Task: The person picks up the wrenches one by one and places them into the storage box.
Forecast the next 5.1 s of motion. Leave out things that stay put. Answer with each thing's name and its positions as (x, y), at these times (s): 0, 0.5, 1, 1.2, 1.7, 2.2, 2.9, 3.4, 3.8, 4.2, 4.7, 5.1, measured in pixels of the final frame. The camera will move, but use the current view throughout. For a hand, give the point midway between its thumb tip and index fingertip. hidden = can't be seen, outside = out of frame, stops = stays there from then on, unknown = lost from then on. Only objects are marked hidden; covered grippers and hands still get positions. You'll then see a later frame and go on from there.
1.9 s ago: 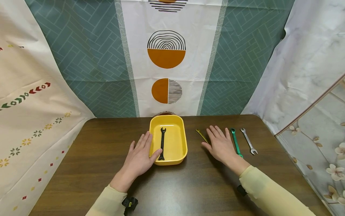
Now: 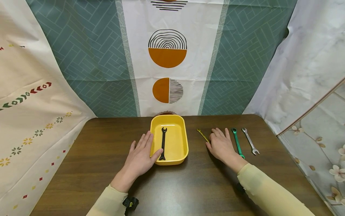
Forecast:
small gold wrench: (206, 140) (206, 140) (206, 140) (206, 140) (206, 140) (206, 141) (204, 140) (201, 137) (198, 134) (195, 133) (189, 132) (182, 132)
right hand: (208, 143) (209, 143) (209, 143) (210, 144) (210, 147) (209, 146) (207, 144) (203, 143) (200, 140) (197, 139) (190, 138) (185, 139)

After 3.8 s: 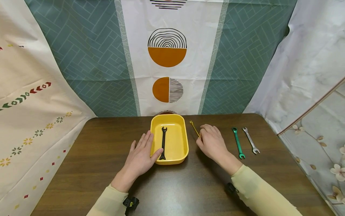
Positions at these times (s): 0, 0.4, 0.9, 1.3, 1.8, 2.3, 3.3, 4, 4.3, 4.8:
small gold wrench: (198, 134) (195, 132) (189, 132) (183, 132) (177, 133) (173, 136) (171, 139) (171, 143) stops
right hand: (200, 140) (197, 139) (191, 138) (185, 138) (179, 139) (175, 141) (172, 140) (172, 144) (171, 142) (170, 139)

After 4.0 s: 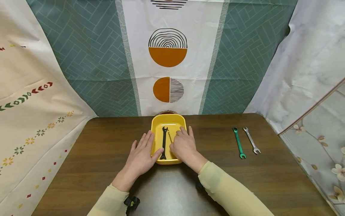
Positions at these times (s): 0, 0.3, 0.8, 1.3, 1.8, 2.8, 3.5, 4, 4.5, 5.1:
right hand: (173, 144) (172, 142) (171, 139) (168, 137) (168, 135) (172, 134) (179, 133) (183, 133) unknown

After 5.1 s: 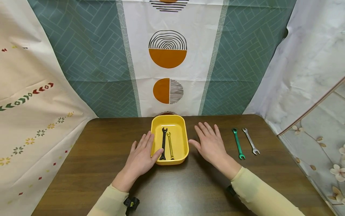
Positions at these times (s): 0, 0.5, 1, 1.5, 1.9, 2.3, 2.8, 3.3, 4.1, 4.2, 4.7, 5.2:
right hand: (191, 134) (194, 136) (198, 136) (201, 136) (203, 135) (206, 135) (208, 134) (211, 134) (218, 134) (218, 134) (222, 136) (225, 137)

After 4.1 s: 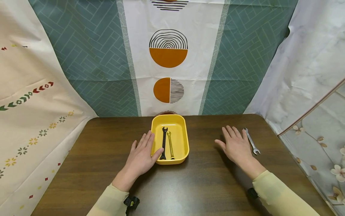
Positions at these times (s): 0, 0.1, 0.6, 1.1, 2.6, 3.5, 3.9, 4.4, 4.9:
right hand: (218, 134) (219, 134) (223, 136) (226, 136) (236, 144) (238, 144) (239, 146) stops

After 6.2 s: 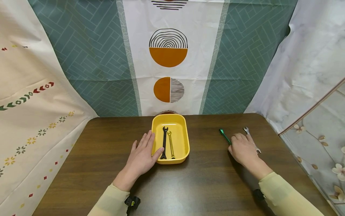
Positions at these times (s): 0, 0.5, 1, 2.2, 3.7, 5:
green wrench: (230, 142) (225, 141) (219, 140) (207, 136) (187, 134) (180, 138)
right hand: (232, 145) (226, 142) (220, 141) (208, 139) (188, 136) (179, 136)

